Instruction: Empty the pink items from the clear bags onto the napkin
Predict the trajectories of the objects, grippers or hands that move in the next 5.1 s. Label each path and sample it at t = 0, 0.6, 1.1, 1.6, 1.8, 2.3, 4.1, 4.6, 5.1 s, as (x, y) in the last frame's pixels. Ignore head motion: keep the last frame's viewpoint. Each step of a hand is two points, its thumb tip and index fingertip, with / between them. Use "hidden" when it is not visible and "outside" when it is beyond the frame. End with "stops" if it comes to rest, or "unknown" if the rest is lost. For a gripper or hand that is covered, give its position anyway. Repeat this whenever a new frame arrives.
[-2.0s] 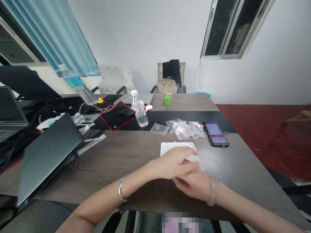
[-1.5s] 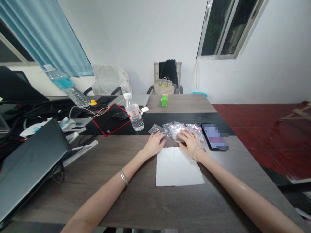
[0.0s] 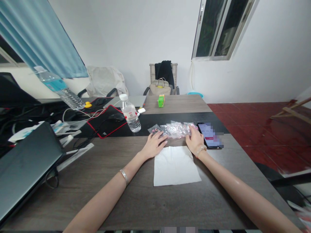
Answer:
small clear plastic bag: (155, 129) (155, 130) (150, 123) (169, 137) (168, 141) (169, 143) (176, 131) (181, 128) (182, 126)
small bunch of pink and gold charms: hidden hidden hidden hidden hidden hidden (179, 133) (175, 138) hidden
left hand: (166, 142)/(168, 136) (160, 140)/(159, 136) (151, 121)/(152, 123) (172, 138)/(173, 143) (171, 141)/(171, 145) (175, 141)/(171, 144) (175, 134)/(175, 121) (173, 135)/(176, 132) unknown
right hand: (189, 135)/(188, 126) (181, 144)/(180, 147) (176, 139)/(175, 141) (168, 131)/(172, 142) (171, 138)/(171, 144) (171, 139)/(172, 144) (174, 126)/(176, 126) (173, 129)/(175, 127) (173, 126)/(176, 123)

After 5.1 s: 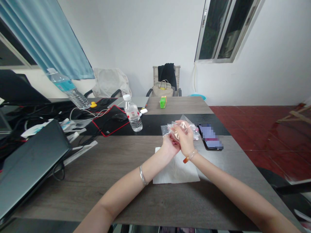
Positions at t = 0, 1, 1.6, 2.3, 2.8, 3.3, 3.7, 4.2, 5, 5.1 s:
small clear plastic bag: (182, 126) (191, 123) (174, 124) (149, 131) (145, 132) (147, 135) stops
clear plastic zip bag: (191, 131) (191, 131) (191, 131) (191, 131) (191, 131) (191, 131) (190, 132) (189, 125) (174, 130) (173, 130)
bunch of pink beads: hidden hidden hidden hidden hidden hidden hidden (191, 134) (171, 138) (171, 139)
right hand: (174, 125)/(176, 123) (190, 115)/(189, 117) (177, 120)/(176, 119) (139, 124)/(143, 122) (139, 139)/(144, 130) (167, 132)/(163, 129) (193, 136)/(191, 134) (189, 120)/(188, 118) (174, 131)/(173, 126) (174, 132)/(174, 126)

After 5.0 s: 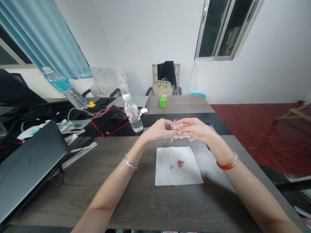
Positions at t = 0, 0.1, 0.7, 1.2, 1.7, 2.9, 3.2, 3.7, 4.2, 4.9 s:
left hand: (181, 134)/(172, 135) (181, 135)/(173, 136) (180, 138)/(173, 138) (179, 138)/(176, 139) (174, 133)/(173, 137) (172, 136)/(171, 138) (172, 135)/(172, 137) (176, 133)/(175, 136) (176, 128)/(176, 135) (170, 123)/(170, 129)
right hand: (177, 131)/(176, 127) (176, 132)/(176, 126) (176, 134)/(178, 125) (175, 135)/(179, 127) (174, 135)/(180, 127) (175, 135)/(180, 125) (176, 134)/(181, 124) stops

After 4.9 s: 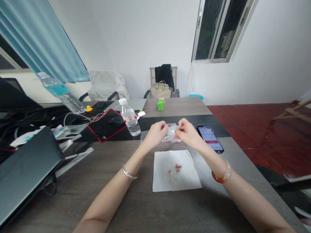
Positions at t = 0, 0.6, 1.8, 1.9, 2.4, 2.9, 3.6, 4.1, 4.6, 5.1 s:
clear plastic zip bag: (172, 133) (173, 129) (177, 132) (177, 131) (174, 131) (177, 132) (200, 118) (197, 119) (194, 118) (180, 126)
bunch of pink beads: (173, 139) hidden (180, 131) (178, 130) (176, 135) (170, 144) (179, 168) (179, 165) (179, 162) (178, 162)
left hand: (167, 127)/(167, 133) (168, 126)/(170, 127) (171, 135)/(172, 133) (171, 135)/(172, 134) (171, 134)/(172, 132) (171, 136)/(169, 137) (189, 150)/(180, 157) (191, 158)/(185, 163) (184, 143)/(185, 156) (169, 123)/(174, 134)
right hand: (177, 132)/(180, 127) (174, 119)/(165, 131) (169, 132)/(170, 125) (169, 131)/(171, 123) (167, 132)/(170, 123) (172, 129)/(175, 121) (198, 115)/(194, 109) (194, 116)/(190, 111) (189, 116)/(189, 112) (178, 121)/(179, 121)

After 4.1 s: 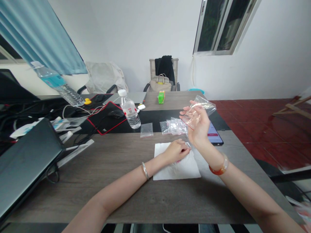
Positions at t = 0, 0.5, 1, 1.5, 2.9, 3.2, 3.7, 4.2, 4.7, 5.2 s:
clear plastic zip bag: (198, 111) (195, 111) (181, 118) (157, 120) (151, 128) stops
clear plastic zip bag: (166, 127) (166, 127) (166, 127) (166, 127) (168, 122) (164, 121) (160, 127) (159, 128) (161, 127) (164, 122)
bunch of dark pink beads: hidden hidden hidden hidden hidden (172, 129) (167, 136) (168, 135) (169, 133) (170, 131)
left hand: (190, 151)/(185, 155) (184, 136)/(184, 148) (169, 115)/(175, 126) (155, 120)/(154, 124) (161, 119)/(159, 120) (172, 123)/(165, 128) (173, 131)/(164, 136) (169, 135)/(169, 137) (169, 127)/(166, 131) (166, 118)/(164, 124)
right hand: (195, 107)/(192, 103) (191, 108)/(190, 104) (179, 113)/(180, 114) (173, 121)/(171, 119) (168, 125)/(167, 125) (167, 121)/(168, 123) (167, 129)/(166, 133) (166, 129)/(166, 133) (168, 127)/(168, 128) (170, 125)/(172, 128)

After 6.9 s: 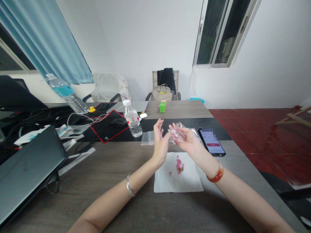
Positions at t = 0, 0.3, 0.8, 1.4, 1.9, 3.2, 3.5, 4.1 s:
clear plastic zip bag: (177, 133) (176, 134) (174, 136) (174, 136) (173, 134) (184, 121) (185, 120) (189, 118)
bunch of dark pink beads: (176, 135) (173, 140) (168, 148) (169, 147) (169, 147) hidden (179, 161) (175, 162)
left hand: (168, 131)/(167, 125) (168, 138)/(170, 135) (170, 141)/(169, 138) (170, 139)/(167, 139) (169, 139)/(166, 140) (188, 156)/(181, 165) (184, 149)/(184, 163) (179, 145)/(185, 154)
right hand: (175, 129)/(178, 125) (173, 131)/(173, 127) (178, 130)/(171, 125) (168, 132)/(169, 130) (171, 131)/(171, 127) (186, 118)/(187, 115) (187, 117)/(189, 115) (189, 116)/(192, 114)

